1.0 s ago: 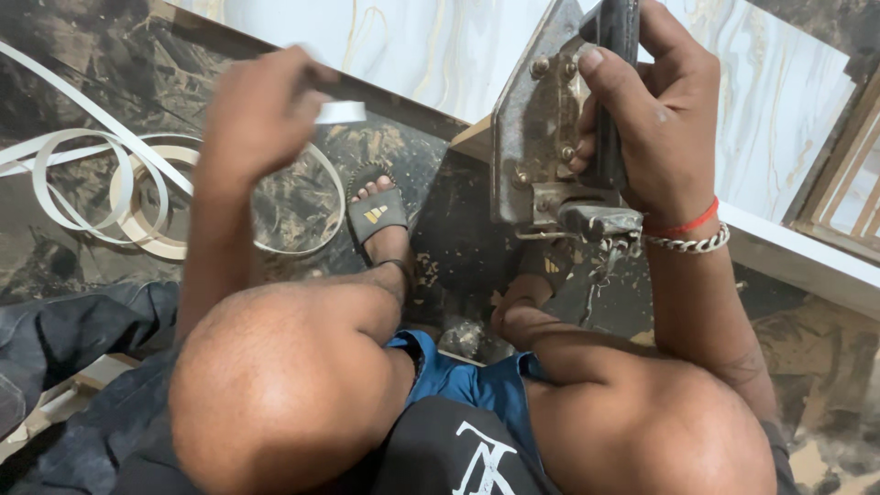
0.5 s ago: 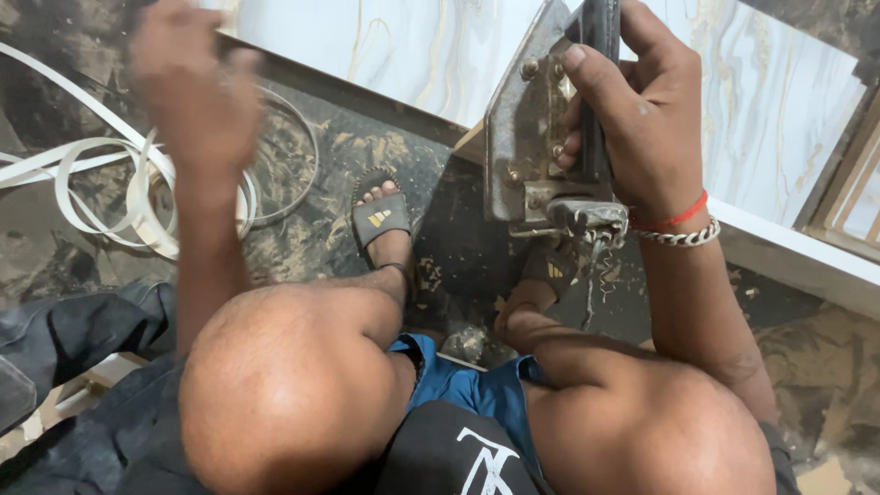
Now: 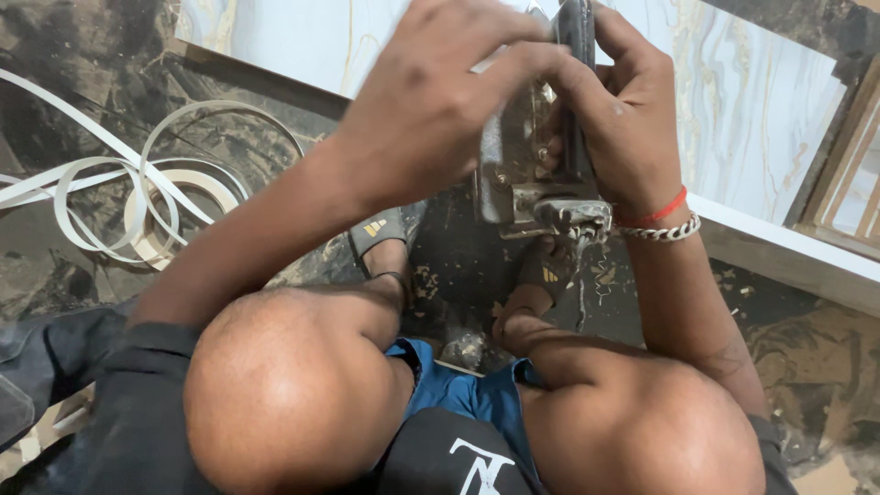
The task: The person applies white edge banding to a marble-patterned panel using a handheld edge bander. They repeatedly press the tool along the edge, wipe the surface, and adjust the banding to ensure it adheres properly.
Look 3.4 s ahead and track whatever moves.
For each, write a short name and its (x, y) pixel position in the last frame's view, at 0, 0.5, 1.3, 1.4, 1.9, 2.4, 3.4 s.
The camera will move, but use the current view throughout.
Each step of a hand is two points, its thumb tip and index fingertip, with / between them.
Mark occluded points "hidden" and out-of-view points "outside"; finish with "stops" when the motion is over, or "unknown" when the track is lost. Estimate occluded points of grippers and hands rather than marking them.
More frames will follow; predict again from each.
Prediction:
metal handheld edge banding tool with black handle: (553, 131) (557, 137) (562, 140) (563, 140) (564, 140) (562, 143) (541, 152)
left hand: (491, 89)/(539, 56) (520, 97)/(575, 54) (513, 102)/(579, 64) (513, 103)/(578, 66) (508, 99)/(577, 68) (513, 102)/(575, 69) (504, 110)/(570, 75)
right hand: (554, 60)/(549, 19) (564, 62)/(549, 22) (564, 67)/(559, 8) (564, 67)/(562, 8) (565, 69)/(562, 9) (564, 68)/(563, 8) (550, 85)/(560, 17)

